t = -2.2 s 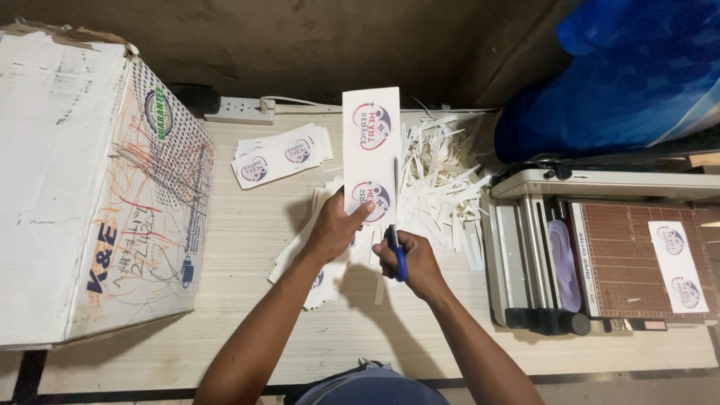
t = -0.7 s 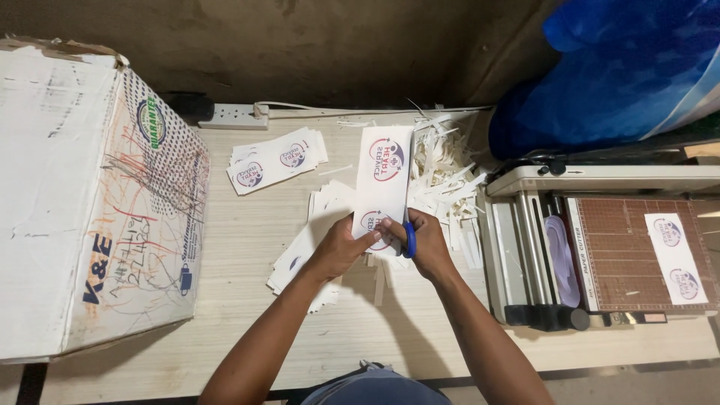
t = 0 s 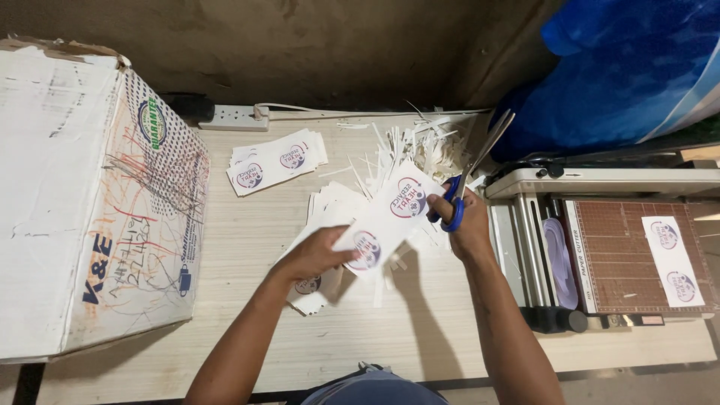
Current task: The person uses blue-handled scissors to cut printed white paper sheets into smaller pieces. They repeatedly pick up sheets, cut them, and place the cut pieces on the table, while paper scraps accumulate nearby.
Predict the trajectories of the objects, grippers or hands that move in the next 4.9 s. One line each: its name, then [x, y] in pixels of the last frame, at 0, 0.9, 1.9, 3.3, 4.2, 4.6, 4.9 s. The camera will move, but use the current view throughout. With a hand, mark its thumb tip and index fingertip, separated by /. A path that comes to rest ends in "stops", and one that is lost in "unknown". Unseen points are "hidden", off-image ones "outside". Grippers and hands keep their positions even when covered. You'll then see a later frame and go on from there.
blue-handled scissors: [464, 180] [385, 229] [385, 228] [418, 207] [377, 241] stops
white paper sheet with two heart logos: [386, 219] [311, 192] [324, 188] [374, 177] [339, 142] [345, 146] [345, 146]
left hand: [363, 260]/[363, 235] [355, 195]/[356, 190] [365, 194]/[364, 189] [376, 218]/[368, 204] [349, 187]/[343, 168] [353, 190]/[350, 173] [354, 190]/[351, 174]
right hand: [429, 197]/[439, 190] [368, 257]/[373, 257] [366, 252]/[375, 259] [391, 224]/[396, 225] [361, 269]/[367, 268] [364, 263]/[369, 267] [363, 261]/[372, 270]

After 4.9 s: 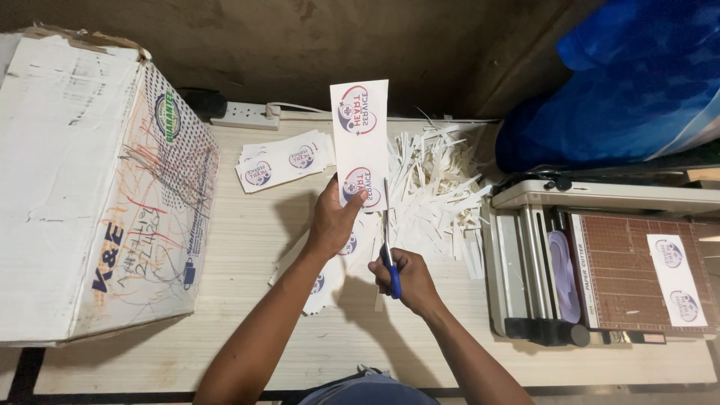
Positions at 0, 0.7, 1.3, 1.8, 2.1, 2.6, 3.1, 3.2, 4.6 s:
blue-handled scissors: [386, 242] [395, 232] [403, 232] [408, 224] [413, 216] [414, 217] [413, 218] [413, 218] [406, 242]
white paper sheet with two heart logos: [360, 147] [372, 167] [382, 182] [386, 189] [391, 194] [393, 196] [393, 199] [393, 199] [297, 192]
left hand: [366, 191]/[364, 175] [374, 209]/[372, 194] [382, 223]/[381, 214] [383, 231]/[385, 221] [389, 235]/[391, 225] [389, 236]/[391, 227] [389, 238]/[391, 228] [388, 239]/[390, 228] [274, 208]/[276, 206]
right hand: [370, 263]/[378, 272] [373, 255]/[383, 265] [381, 244]/[384, 250] [384, 237]/[385, 243] [393, 227]/[390, 228] [391, 226]/[392, 229] [392, 227]/[392, 229] [392, 227]/[391, 229] [398, 262]/[408, 264]

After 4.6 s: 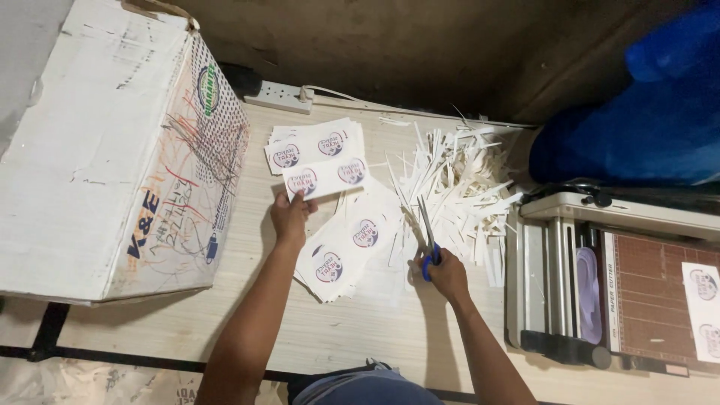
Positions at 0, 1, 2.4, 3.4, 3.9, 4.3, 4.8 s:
blue-handled scissors: [430, 241] [428, 238] [446, 240] [436, 239] stops
white paper sheet with two heart logos: [326, 178] [319, 149] stops
left hand: [302, 191]/[303, 190] [350, 246]/[339, 226] [411, 219]/[410, 205] [377, 254]/[372, 223] [366, 230]/[385, 216] stops
right hand: [419, 260]/[428, 263] [420, 259]/[430, 263] [434, 256]/[434, 255] [423, 257]/[433, 264] stops

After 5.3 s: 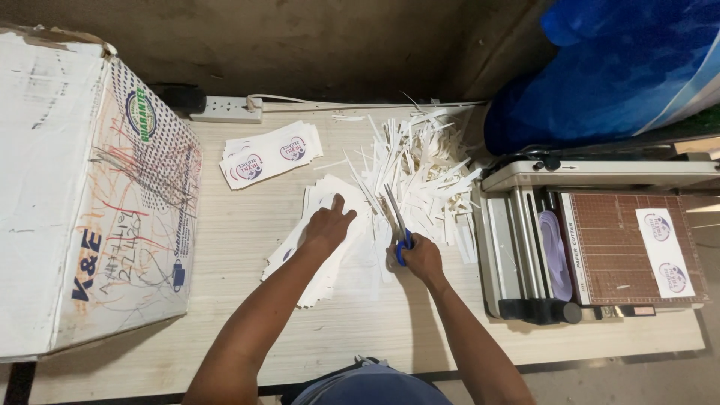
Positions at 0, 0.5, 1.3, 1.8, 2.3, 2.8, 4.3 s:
blue-handled scissors: [402, 226] [401, 226] [398, 218] [416, 207] [394, 202] [361, 235] [401, 226]
white paper sheet with two heart logos: [322, 253] [321, 257] [347, 213] [339, 213] [313, 211] [290, 186] [353, 190]
left hand: [336, 223]/[351, 214] [334, 211]/[350, 201] [307, 198]/[303, 191] [276, 208]/[269, 200] [354, 220]/[353, 211] [338, 186]/[338, 181] [394, 205]/[389, 199]
right hand: [389, 247]/[405, 253] [391, 246]/[404, 250] [391, 224]/[378, 231] [393, 224]/[398, 226] [372, 223]/[378, 223] [346, 263]/[351, 262] [384, 242]/[389, 253]

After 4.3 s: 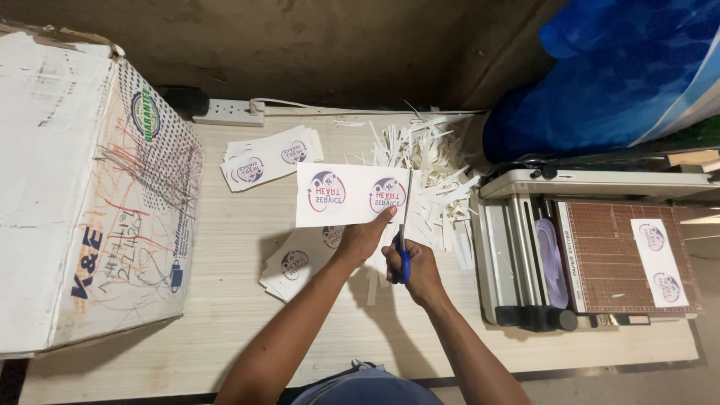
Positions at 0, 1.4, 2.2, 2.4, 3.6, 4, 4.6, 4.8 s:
blue-handled scissors: [402, 231] [372, 236] [377, 232] [380, 229] [388, 223] [394, 214] [398, 207] [400, 205]
white paper sheet with two heart logos: [354, 195] [338, 149] [346, 154] [354, 161] [362, 173] [371, 183] [373, 186] [377, 192]
left hand: [394, 210]/[390, 204] [348, 193]/[346, 186] [358, 201]/[355, 200] [361, 206]/[356, 208] [366, 220]/[365, 219] [371, 228]/[369, 224] [375, 233]/[375, 231] [377, 239]/[373, 235]
right hand: [384, 246]/[389, 257] [357, 264]/[362, 265] [362, 256]/[369, 263] [364, 251]/[370, 257] [368, 234]/[374, 245] [375, 223]/[377, 231] [376, 216]/[377, 224] [379, 215]/[378, 219]

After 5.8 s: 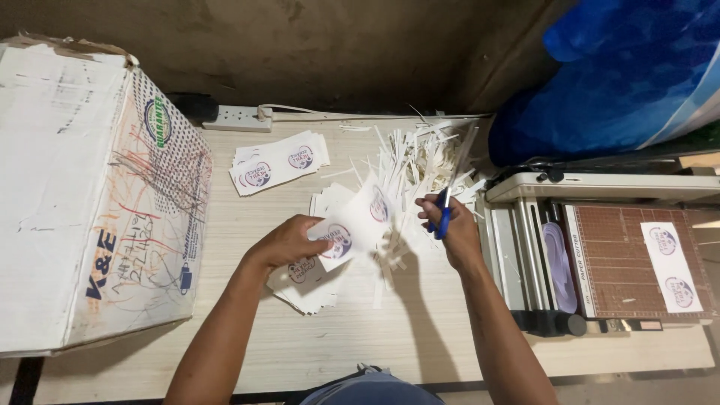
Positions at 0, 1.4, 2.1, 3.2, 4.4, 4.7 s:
blue-handled scissors: [448, 191] [375, 242] [376, 237] [407, 230] [373, 246] [374, 244]
white paper sheet with two heart logos: [353, 223] [304, 193] [312, 194] [338, 202] [340, 155] [341, 153]
left hand: [330, 248]/[328, 230] [351, 194]/[351, 190] [357, 197]/[359, 197] [375, 228]/[376, 218] [352, 198]/[348, 185] [354, 196]/[348, 185]
right hand: [425, 204]/[425, 198] [359, 272]/[364, 268] [361, 259]/[368, 266] [391, 246]/[388, 244] [357, 273]/[364, 274] [359, 269]/[364, 274]

